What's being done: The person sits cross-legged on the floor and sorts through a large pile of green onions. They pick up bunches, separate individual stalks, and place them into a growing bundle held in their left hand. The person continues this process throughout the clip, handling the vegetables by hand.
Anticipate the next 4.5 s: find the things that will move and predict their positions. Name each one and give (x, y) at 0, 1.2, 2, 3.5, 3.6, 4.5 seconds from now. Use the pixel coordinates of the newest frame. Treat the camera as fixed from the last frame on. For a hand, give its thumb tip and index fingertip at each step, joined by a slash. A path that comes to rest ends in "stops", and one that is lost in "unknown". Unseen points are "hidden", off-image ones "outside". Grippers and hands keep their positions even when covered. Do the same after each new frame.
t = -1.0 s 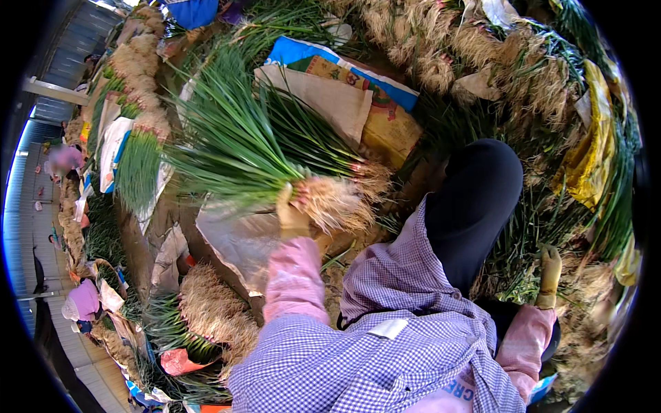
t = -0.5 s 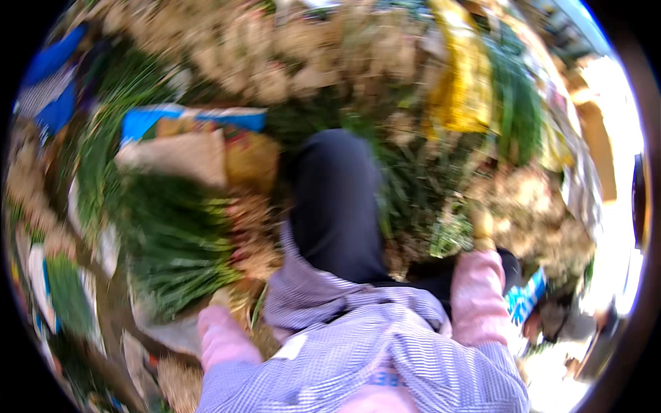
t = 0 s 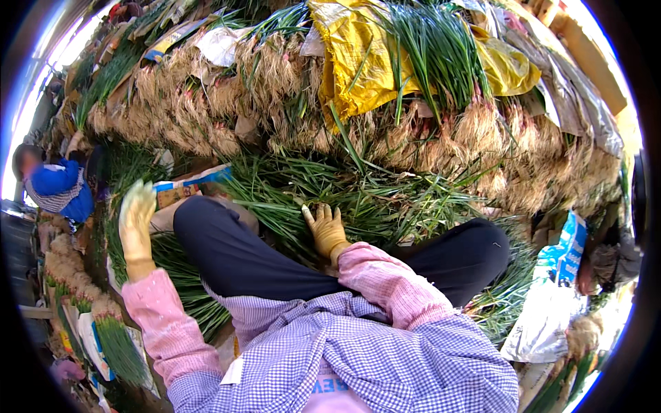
small bundle of green onion stalks: hidden (393, 119) (402, 124) (408, 108) (409, 106) (345, 89)
loose bunch of green onions: (446, 67) (446, 67) (446, 67) (446, 67) (446, 67) (431, 62)
left hand: (132, 200)/(140, 183) (373, 165)/(372, 156) (395, 163)/(391, 161) (404, 169)/(408, 181) (405, 167)/(408, 179) (353, 126)/(368, 130)
right hand: (315, 236)/(307, 203) (422, 147)/(420, 142) (523, 276)/(524, 270) (423, 155)/(412, 153) (424, 155)/(413, 152) (450, 119)/(467, 109)

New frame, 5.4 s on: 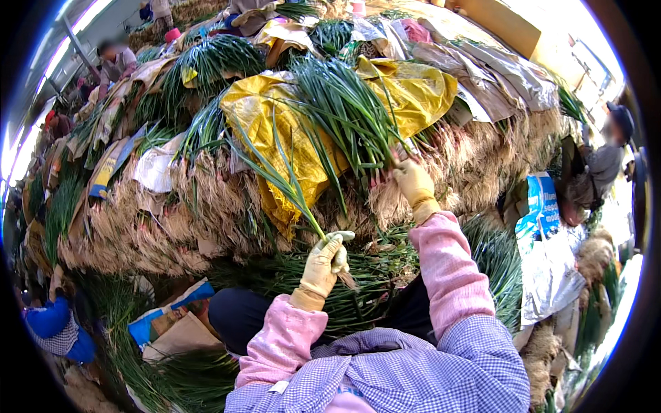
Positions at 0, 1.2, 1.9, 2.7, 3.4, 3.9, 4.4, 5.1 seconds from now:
small bundle of green onion stalks: (302, 204) (308, 208) (341, 218) (311, 215) (292, 214) (292, 237) (295, 220) (280, 225)
left hand: (336, 237)/(348, 235) (336, 227)/(349, 227) (353, 244)/(364, 251) (336, 237)/(346, 237) (337, 241)/(347, 243) (317, 265)/(325, 269) (329, 247)/(337, 252) (314, 245)/(317, 236)
right hand: (394, 172)/(398, 171) (443, 203)/(446, 195) (358, 226)/(346, 235) (352, 226)/(357, 224) (368, 242)/(370, 236) (407, 195)/(403, 191) (350, 257)/(349, 249) (377, 178)/(385, 173)

